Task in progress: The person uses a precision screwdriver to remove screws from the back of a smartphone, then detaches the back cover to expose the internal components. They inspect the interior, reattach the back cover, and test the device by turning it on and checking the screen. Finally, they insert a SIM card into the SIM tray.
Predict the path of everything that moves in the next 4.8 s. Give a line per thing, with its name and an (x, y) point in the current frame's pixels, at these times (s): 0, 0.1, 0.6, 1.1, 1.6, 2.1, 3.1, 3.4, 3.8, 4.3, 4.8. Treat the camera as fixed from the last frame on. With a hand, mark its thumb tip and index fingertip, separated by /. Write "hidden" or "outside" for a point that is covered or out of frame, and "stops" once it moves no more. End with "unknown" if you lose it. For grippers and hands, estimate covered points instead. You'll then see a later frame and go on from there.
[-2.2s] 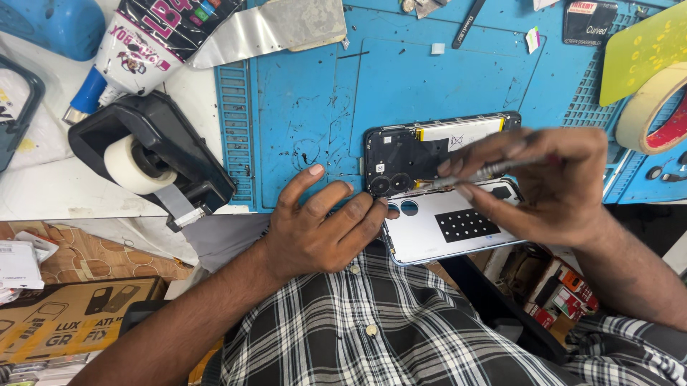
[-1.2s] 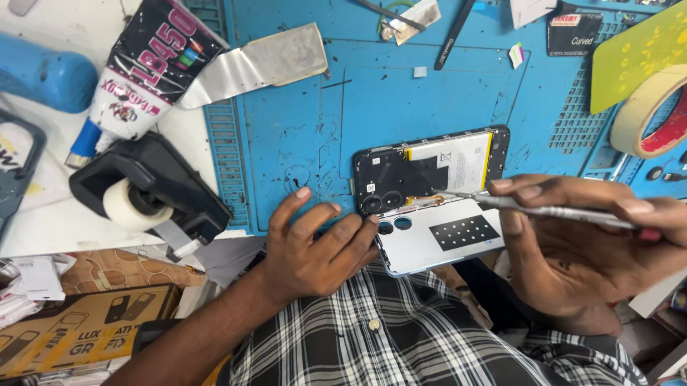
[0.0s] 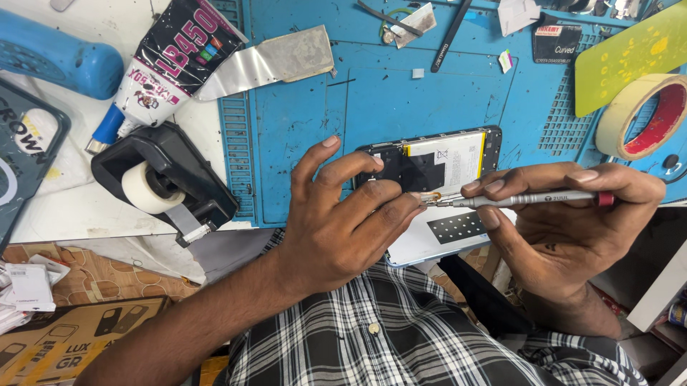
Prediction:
precision screwdriver with red cap: (526, 199) (526, 199) (522, 201) (524, 199) (492, 197) (475, 188) (475, 185) (475, 187) (469, 198) stops
left hand: (415, 217)/(413, 206) (413, 217)/(414, 205) (416, 216)/(408, 204) (398, 297)/(387, 242) (379, 241)/(380, 233) (383, 239)/(381, 231) (385, 241)/(382, 232) (384, 241)/(381, 232) (383, 239)/(380, 232) (386, 237)/(383, 231) (386, 231)/(391, 223)
right hand: (493, 207)/(562, 173) (493, 206)/(565, 172) (490, 207)/(561, 174) (494, 206)/(566, 175) (480, 215)/(521, 173) (460, 209)/(479, 170) (466, 203)/(495, 162) (462, 206)/(483, 169) (467, 218)/(480, 191) (467, 217)/(487, 196) (464, 212)/(483, 187)

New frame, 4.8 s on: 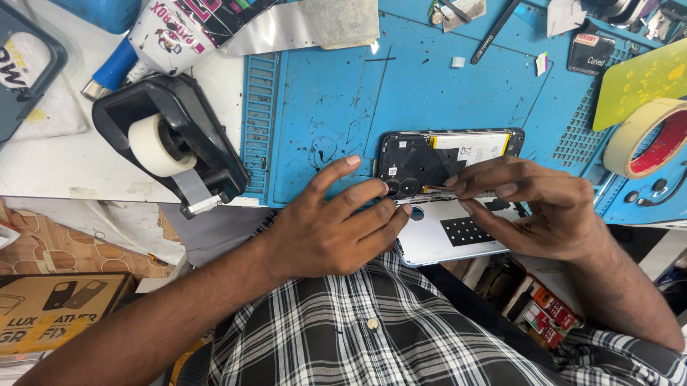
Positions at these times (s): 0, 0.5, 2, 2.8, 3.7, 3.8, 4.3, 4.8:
precision screwdriver with red cap: (478, 194) (477, 195) (463, 228) (464, 220) (513, 169) (519, 162) (557, 121) (519, 53)
blue phone back cover: (459, 228) (459, 229) (432, 232) (427, 223) (417, 214) (412, 214) (453, 219) (455, 223)
left hand: (393, 224)/(398, 216) (400, 216)/(405, 203) (390, 213)/(385, 212) (385, 216)/(389, 205) (373, 219)/(381, 200) (375, 218)/(382, 201) (380, 221)/(386, 203) (382, 222)/(383, 208)
right hand: (472, 211)/(502, 187) (471, 213)/(498, 191) (445, 238)/(462, 230) (440, 220)/(476, 204) (434, 226)/(456, 214) (436, 237)/(447, 216) (502, 129)/(584, 84) (486, 59)/(567, 17)

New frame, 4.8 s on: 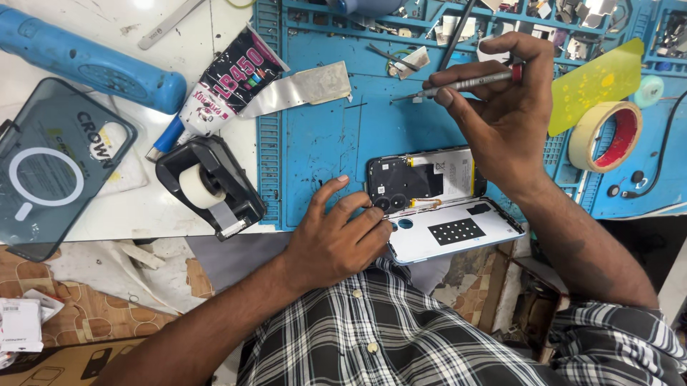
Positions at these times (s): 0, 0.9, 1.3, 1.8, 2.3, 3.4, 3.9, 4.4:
precision screwdriver with red cap: (464, 85) (450, 209) (450, 206) (423, 221) (426, 235) hidden hidden hidden
blue phone back cover: (449, 231) (439, 237) (440, 238) (427, 241) (418, 243) (411, 234) stops
right hand: (442, 93)/(489, 55) (442, 222)/(451, 190) (442, 221)/(451, 191) (429, 232)/(424, 221) (418, 232)/(440, 226) (411, 235)/(424, 216) (408, 242)/(416, 229) (415, 235)/(413, 229)

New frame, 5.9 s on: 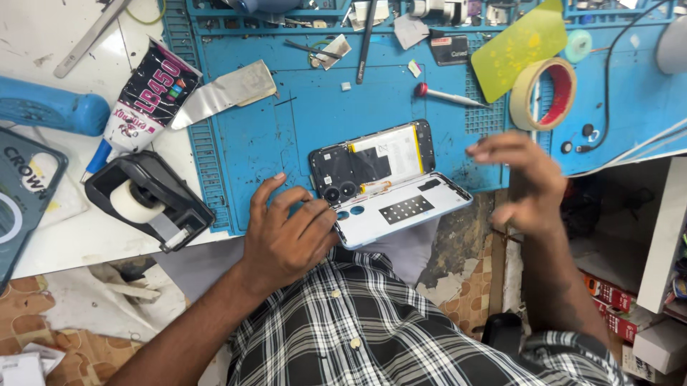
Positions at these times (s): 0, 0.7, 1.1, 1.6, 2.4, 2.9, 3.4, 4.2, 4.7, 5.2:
smartphone: (372, 162) (368, 146) (377, 167) (370, 163) (371, 156) (386, 148) (393, 209) (411, 279) (392, 278) (379, 233)
blue phone back cover: (399, 210) (387, 170) (376, 163) (370, 161) (371, 152) (386, 144) (393, 206) (410, 258) (401, 251) (388, 211)
left hand: (333, 233)/(330, 215) (339, 204)/(319, 166) (333, 192)/(315, 155) (345, 209)/(336, 147) (350, 177)/(350, 146) (349, 168)/(348, 144) (382, 230)/(383, 205) (404, 296)/(408, 263) (387, 264)/(388, 221) (332, 232)/(331, 206)
right hand: (479, 211)/(483, 154) (427, 161)/(430, 130) (404, 194)/(400, 135) (389, 187)/(378, 123) (395, 166)/(387, 143) (412, 158)/(397, 135) (409, 213)/(376, 185) (426, 254)/(376, 256) (430, 264)/(354, 254) (390, 262)/(390, 223)

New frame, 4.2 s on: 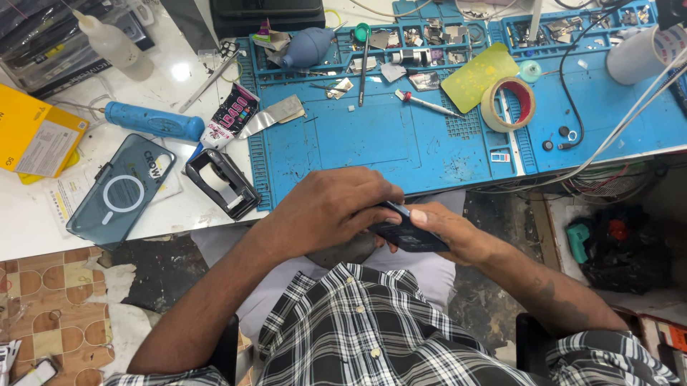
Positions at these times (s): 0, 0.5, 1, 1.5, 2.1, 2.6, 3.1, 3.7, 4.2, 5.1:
smartphone: (406, 228) (391, 230) (382, 206) (361, 175) (356, 174) (349, 173) (349, 172) (352, 196) (284, 221) (276, 235)
blue phone back cover: (403, 210) (395, 206) (387, 187) (361, 173) (355, 171) (349, 171) (349, 170) (351, 186) hidden hidden
left hand: (393, 223)/(394, 200) (380, 205)/(380, 177) (341, 197)/(341, 184) (343, 184)/(344, 167) (343, 182)/(341, 164) (346, 183)/(342, 165) (347, 180)/(342, 164) (330, 186)/(327, 163) (150, 222)/(291, 197) (137, 251)/(288, 213)
right hand: (418, 211)/(383, 232) (419, 212)/(364, 229) (395, 233)/(394, 206) (376, 187)/(361, 168) (364, 183)/(364, 166) (365, 182)/(359, 170) (368, 180)/(357, 171) (370, 210)/(372, 193) (313, 229)/(314, 205) (308, 245)/(306, 228)

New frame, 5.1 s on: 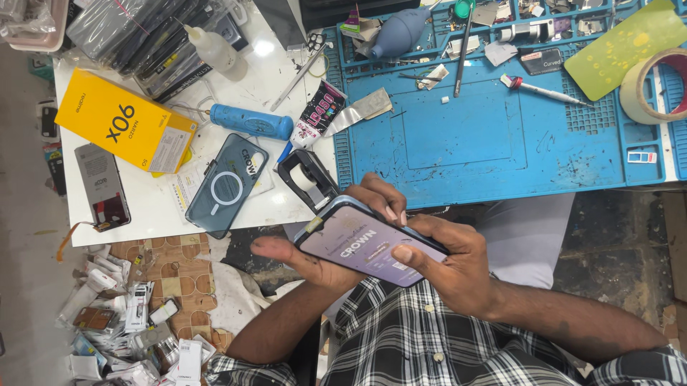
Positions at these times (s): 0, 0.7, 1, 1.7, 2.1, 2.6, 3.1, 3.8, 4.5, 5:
smartphone: (370, 244) (389, 248) (393, 244) (397, 244) (399, 241) (380, 205) (382, 202) (451, 201) (516, 248) (461, 233)
left hand: (248, 256)/(386, 227) (291, 200)/(411, 224) (303, 197)/(416, 227) (305, 197)/(420, 213) (306, 188)/(420, 205) (297, 143)/(385, 146) (295, 149)/(392, 140) (443, 211)/(446, 214) (498, 266)/(485, 249) (441, 230)/(444, 207)
right hand: (401, 254)/(398, 234) (434, 229)/(369, 255) (439, 226)/(374, 246) (444, 218)/(374, 239) (442, 210)/(373, 238) (413, 262)/(382, 204) (407, 259)/(384, 203) (472, 244)/(459, 209) (526, 261)/(530, 240) (482, 252)/(477, 240)

